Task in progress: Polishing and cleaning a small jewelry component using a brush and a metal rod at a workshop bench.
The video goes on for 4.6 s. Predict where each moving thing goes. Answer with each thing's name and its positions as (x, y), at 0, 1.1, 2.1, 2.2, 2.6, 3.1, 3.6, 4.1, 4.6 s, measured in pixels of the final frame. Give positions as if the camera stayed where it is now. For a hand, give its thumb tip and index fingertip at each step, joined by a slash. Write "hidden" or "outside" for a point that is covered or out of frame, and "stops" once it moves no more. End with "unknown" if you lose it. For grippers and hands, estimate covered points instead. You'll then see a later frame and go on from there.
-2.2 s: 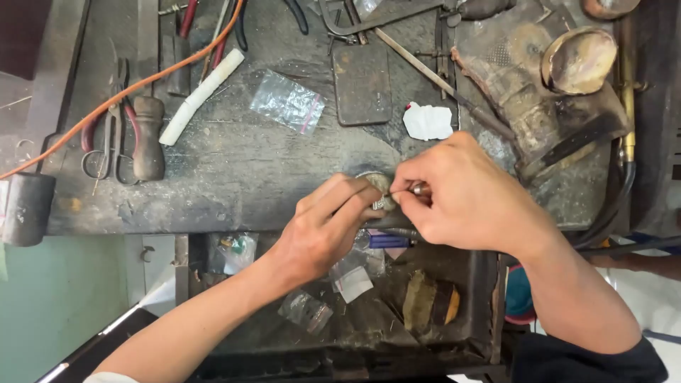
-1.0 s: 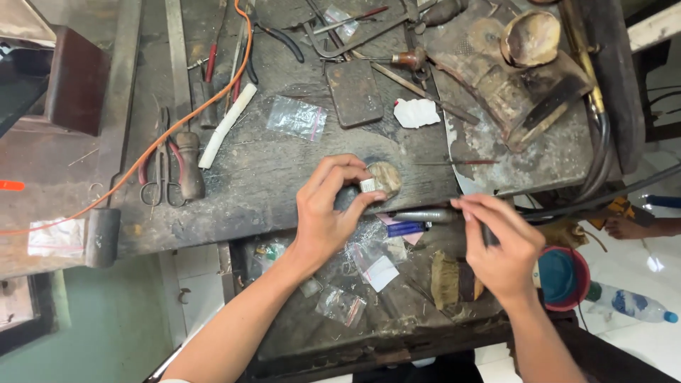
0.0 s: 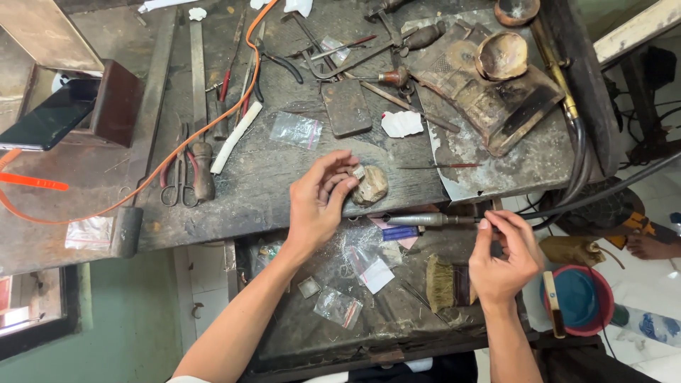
small square silver jewelry piece: (358, 172) (375, 163) (385, 167) (386, 167) (385, 167) (386, 168) (386, 168) (387, 168) (386, 176)
thin metal needle file with reddish handle: (439, 167) (426, 158) (410, 190) (410, 190) (404, 182) (408, 190) (410, 195) (403, 187) (425, 191)
left hand: (354, 180)/(349, 150) (394, 174)/(386, 155) (383, 167)/(394, 165) (384, 168)/(393, 166) (385, 166)/(399, 160) (384, 168)/(398, 161) (385, 169)/(398, 162) (388, 168)/(399, 160) (389, 180)/(400, 165)
right hand: (489, 218)/(489, 213) (431, 156)/(426, 157) (409, 194)/(403, 178) (411, 192)/(402, 180) (405, 185)/(394, 186) (411, 195)/(397, 192) (413, 198)/(401, 195) (406, 186)/(393, 179) (426, 198)/(424, 174)

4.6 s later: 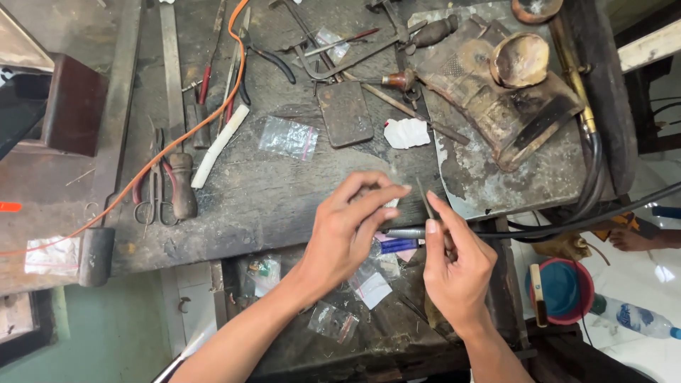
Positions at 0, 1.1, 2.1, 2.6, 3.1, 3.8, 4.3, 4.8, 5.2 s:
small square silver jewelry piece: (390, 203) (382, 218) (380, 217) (392, 190) (392, 191) (391, 192) (392, 191) (392, 191) (397, 207)
thin metal needle file with reddish handle: (431, 215) (396, 233) (393, 234) (414, 214) (411, 212) (410, 216) (411, 219) (407, 204) (433, 213)
left hand: (393, 207)/(407, 192) (380, 216)/(376, 214) (375, 218)/(375, 211) (393, 200)/(400, 182) (388, 194)/(400, 188) (387, 195)/(400, 189) (387, 193)/(400, 189) (391, 193)/(401, 192) (401, 211)/(412, 194)
right hand: (432, 225)/(431, 197) (408, 253)/(396, 239) (393, 242)/(385, 227) (415, 221)/(409, 198) (412, 218)/(404, 204) (414, 226)/(408, 205) (413, 225)/(407, 204) (409, 209)/(400, 189) (431, 230)/(439, 197)

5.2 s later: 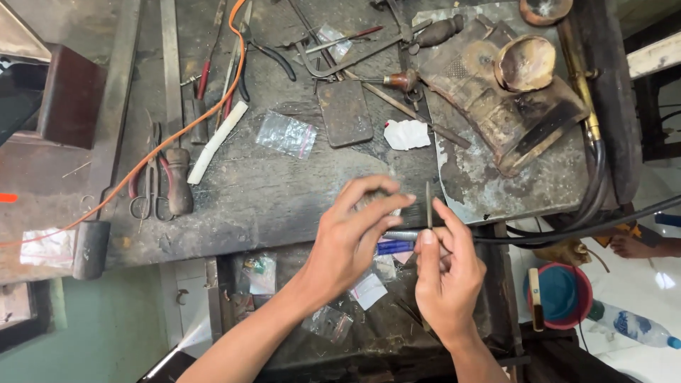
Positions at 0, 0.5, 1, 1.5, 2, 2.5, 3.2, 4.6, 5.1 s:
small square silver jewelry piece: (394, 212) (384, 221) (382, 219) (382, 219) (380, 220) (380, 221) (381, 219) (378, 220) (358, 238)
thin metal needle file with reddish handle: (430, 218) (410, 241) (401, 232) (406, 233) (396, 229) (394, 230) (397, 238) (391, 227) (408, 178)
left hand: (398, 216)/(409, 199) (386, 224)/(382, 214) (376, 216)/(376, 213) (378, 219)/(377, 212) (374, 221)/(376, 214) (372, 221)/(376, 213) (374, 218)/(376, 211) (369, 219)/(375, 213) (368, 243)/(362, 230)
right hand: (428, 235)/(437, 203) (409, 251)/(410, 222) (405, 253)/(396, 233) (410, 254)/(405, 232) (402, 254)/(392, 234) (399, 249)/(391, 229) (405, 260)/(393, 244) (395, 235)/(384, 216) (412, 183)/(412, 165)

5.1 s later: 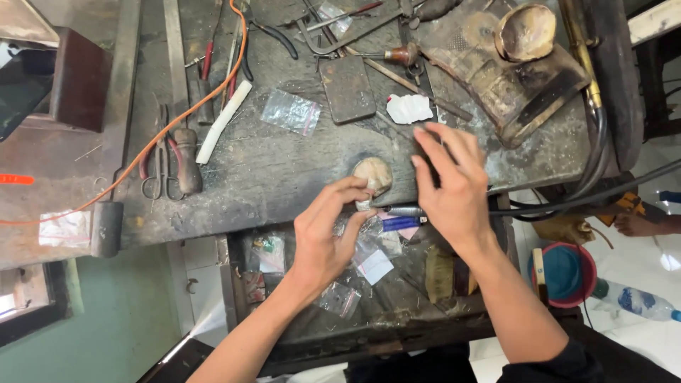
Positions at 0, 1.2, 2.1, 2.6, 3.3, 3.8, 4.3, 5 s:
small square silver jewelry piece: (364, 203) (358, 213) hidden hidden (346, 132) hidden hidden (347, 142)
wide bristle brush with yellow handle: (451, 273) (404, 205) (356, 204) (388, 128) (389, 99) (368, 121) (363, 132) (379, 117)
left hand: (374, 208)/(368, 195) (365, 218)/(362, 210) (310, 179)/(343, 189) (368, 149)/(368, 137) (351, 143)/(337, 123) (355, 146)/(347, 127) (352, 143)/(349, 133) (360, 146)/(347, 135)
right hand: (416, 152)/(415, 133) (416, 208)/(424, 198) (364, 212)/(374, 176) (412, 133)/(413, 108) (420, 98)/(397, 80) (411, 113)/(373, 108) (397, 126)/(366, 125) (408, 112)/(386, 107)

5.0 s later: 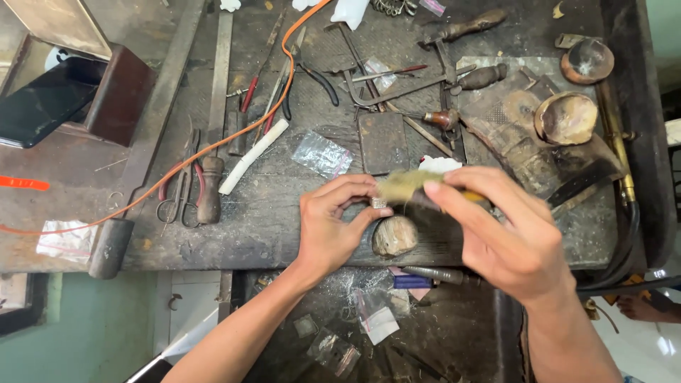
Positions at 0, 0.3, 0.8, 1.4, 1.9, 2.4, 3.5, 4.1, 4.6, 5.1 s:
small square silver jewelry piece: (379, 202) (379, 201) (379, 200) (394, 215) hidden hidden (398, 212) stops
wide bristle brush with yellow handle: (424, 190) (417, 196) (478, 171) (411, 203) (432, 205) (439, 211) (434, 201) (426, 197) (426, 201) (422, 202)
left hand: (391, 208)/(380, 195) (392, 210)/(382, 196) (391, 208)/(385, 193) (395, 221)/(401, 200) (380, 219)/(401, 206) (391, 223)/(406, 203) (404, 225)/(403, 205) stops
right hand: (455, 191)/(435, 185) (421, 212)/(435, 189) (484, 183)/(524, 158) (447, 193)/(429, 196) (482, 201)/(466, 185) (463, 211)/(464, 203) (480, 195)/(460, 189) (463, 193)/(449, 187) (455, 195)/(455, 188) (442, 199)/(442, 190)

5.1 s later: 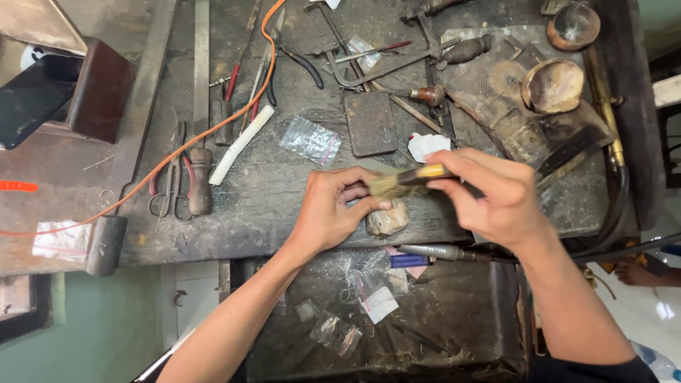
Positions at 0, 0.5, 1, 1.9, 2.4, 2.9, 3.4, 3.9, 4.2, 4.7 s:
small square silver jewelry piece: (383, 194) (382, 192) (382, 191) (385, 192) (404, 193) (410, 200) stops
thin metal needle file with reddish handle: hidden hidden (432, 175) (423, 173) (450, 188) (430, 212) (426, 209) (423, 207) hidden hidden
wide bristle brush with yellow handle: (408, 179) (431, 172) (522, 102) (513, 103) stops
left hand: (392, 204)/(388, 186) (391, 204)/(384, 189) (390, 203)/(386, 186) (399, 209)/(389, 183) (418, 205)/(415, 181) (412, 216)/(421, 196) stops
right hand: (427, 176)/(427, 166) (458, 165)/(463, 154) (529, 102)/(567, 62) (431, 179)/(420, 168) (454, 194)/(445, 185) (433, 206)/(425, 215) (427, 203)/(424, 211) (435, 201)/(421, 210) (440, 216)/(420, 209) (446, 205)/(419, 209)

